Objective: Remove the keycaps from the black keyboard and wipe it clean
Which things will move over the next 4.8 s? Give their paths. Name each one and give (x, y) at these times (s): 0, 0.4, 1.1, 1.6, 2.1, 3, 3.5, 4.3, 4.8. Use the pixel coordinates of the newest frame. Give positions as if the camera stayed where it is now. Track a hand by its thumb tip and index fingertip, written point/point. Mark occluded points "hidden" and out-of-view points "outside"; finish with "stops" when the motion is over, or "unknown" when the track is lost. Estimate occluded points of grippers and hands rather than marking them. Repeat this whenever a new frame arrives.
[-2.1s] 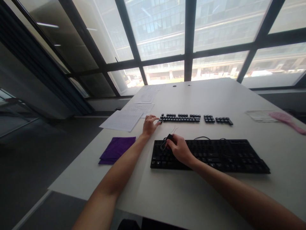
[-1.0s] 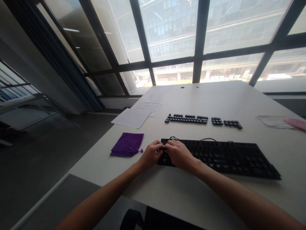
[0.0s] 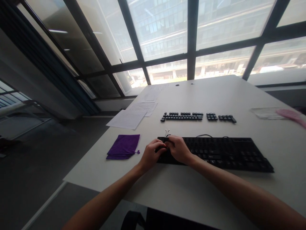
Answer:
black wire keycap puller: (167, 139) (170, 134) (173, 131) (171, 132) (171, 132) (167, 141) (171, 138) (172, 134) (173, 133)
small black keycap: hidden (164, 140) (166, 125) (166, 120) stops
small black keycap: hidden hidden hidden hidden hidden hidden hidden (168, 141) (166, 127)
left hand: (166, 148)/(166, 147) (165, 144)/(165, 140) (166, 126)/(167, 124) (166, 122)/(168, 119) (165, 120)/(167, 119) (164, 143)/(168, 143) (170, 153)/(170, 150) (168, 146)/(171, 143) (167, 127)/(167, 126)
right hand: (167, 142)/(169, 147) (168, 136)/(168, 140) (170, 134)/(169, 138) (169, 135)/(168, 140) (169, 135)/(168, 140) (167, 145)/(167, 149) (170, 142)/(169, 147) (171, 137)/(172, 142) (171, 136)/(171, 140)

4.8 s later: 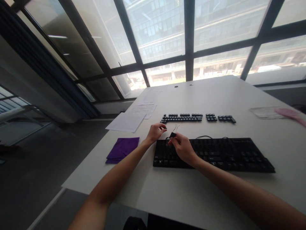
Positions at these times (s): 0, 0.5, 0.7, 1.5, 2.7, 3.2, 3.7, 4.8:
black wire keycap puller: (173, 135) (172, 135) (172, 135) (169, 141) (176, 138) (178, 137) (179, 133) (179, 133)
small black keycap: (165, 129) (167, 123) stops
small black keycap: hidden hidden hidden hidden hidden (173, 140) (172, 139) (170, 121)
left hand: (166, 129)/(166, 128) (168, 124)/(168, 123) (168, 123)/(169, 122) (168, 141)/(172, 140) (173, 156)/(173, 152) (172, 144)/(174, 139) (171, 142)/(175, 140) (171, 122)/(172, 121)
right hand: (171, 138)/(170, 142) (171, 138)/(170, 142) (171, 138)/(169, 142) (170, 145)/(168, 148) (174, 141)/(174, 146) (176, 138)/(175, 141) (177, 136)/(176, 138) (177, 135)/(176, 139)

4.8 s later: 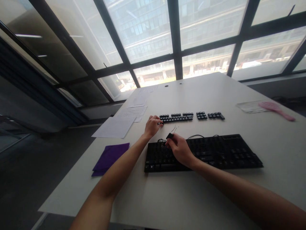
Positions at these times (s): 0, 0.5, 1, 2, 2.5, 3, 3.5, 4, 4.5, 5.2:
black wire keycap puller: (170, 136) (173, 134) (166, 149) (171, 139) (173, 136) (173, 135) (173, 136) (173, 137) (170, 151) (178, 139)
small black keycap: hidden hidden hidden (166, 146) (167, 145) (165, 129) (165, 123) stops
left hand: (163, 124)/(164, 123) (161, 127)/(163, 126) (162, 147)/(166, 146) (167, 151)/(166, 143) (166, 147)/(167, 144) (166, 129)/(167, 129) (166, 124)/(166, 123) (166, 139)/(169, 139) (165, 146)/(170, 145) (172, 151)/(171, 143)
right hand: (168, 139)/(167, 142) (170, 137)/(170, 140) (167, 154)/(165, 156) (169, 142)/(168, 144) (171, 139)/(171, 143) (170, 139)/(171, 142) (170, 139)/(170, 143) (172, 140)/(172, 145) (172, 152)/(172, 156) (175, 142)/(174, 143)

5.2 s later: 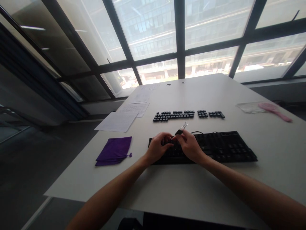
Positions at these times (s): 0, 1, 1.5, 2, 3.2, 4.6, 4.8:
small black keycap: (172, 140) (168, 125) (169, 119) stops
small black keycap: hidden hidden hidden hidden (178, 142) (172, 119) (172, 119)
left hand: (173, 145)/(172, 137) (169, 127)/(171, 124) (170, 121)/(171, 120) (170, 130)/(173, 130) (178, 146)/(178, 142) (172, 120)/(173, 121) (172, 120)/(173, 120)

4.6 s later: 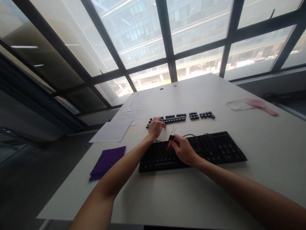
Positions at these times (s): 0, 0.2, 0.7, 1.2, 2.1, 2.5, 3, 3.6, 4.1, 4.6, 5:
black wire keycap puller: (171, 138) (172, 137) (170, 142) (172, 149) (176, 139) (178, 137) (178, 137) (178, 137) (178, 137) (184, 132) (174, 142)
small black keycap: hidden hidden hidden hidden (172, 147) (167, 132) (167, 124) stops
left hand: (165, 125)/(166, 126) (165, 125)/(166, 125) (168, 146)/(170, 148) (170, 152)/(173, 151) (173, 152)/(175, 149) (168, 132)/(168, 130) (169, 125)/(168, 125) (164, 127)/(162, 123) (167, 126)/(165, 122) (167, 125)/(165, 120) (171, 144)/(174, 143)
right hand: (170, 141)/(171, 145) (170, 141)/(170, 144) (171, 144)/(173, 148) (173, 151)/(172, 155) (174, 142)/(177, 146) (176, 140)/(176, 142) (176, 140)/(176, 143) (176, 140)/(176, 144) (176, 141)/(176, 145) (180, 134)/(180, 138) (176, 147)/(175, 149)

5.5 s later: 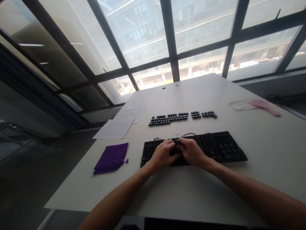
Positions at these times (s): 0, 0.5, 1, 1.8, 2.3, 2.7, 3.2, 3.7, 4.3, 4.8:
black wire keycap puller: (177, 141) (180, 137) (181, 136) (181, 135) (182, 134) (189, 130) (178, 142) (184, 138) (185, 137) (186, 135)
small black keycap: hidden (175, 144) (178, 144) (172, 122) stops
small black keycap: hidden hidden hidden hidden hidden hidden hidden (183, 148) (183, 145) (175, 130)
left hand: (179, 155)/(179, 151) (176, 148)/(175, 144) (177, 145)/(178, 142) (173, 123)/(173, 123) (170, 122)/(171, 120) (172, 132)/(173, 134) (175, 145)/(179, 147) (183, 150)/(183, 149) (182, 148)/(185, 146) (177, 131)/(178, 129)
right hand: (179, 145)/(179, 150) (178, 140)/(177, 141) (179, 139)/(180, 143) (180, 139)/(179, 142) (181, 136)/(180, 141) (185, 131)/(184, 136) (180, 145)/(181, 149) (184, 142)/(185, 147) (184, 140)/(184, 142) (185, 138)/(184, 140)

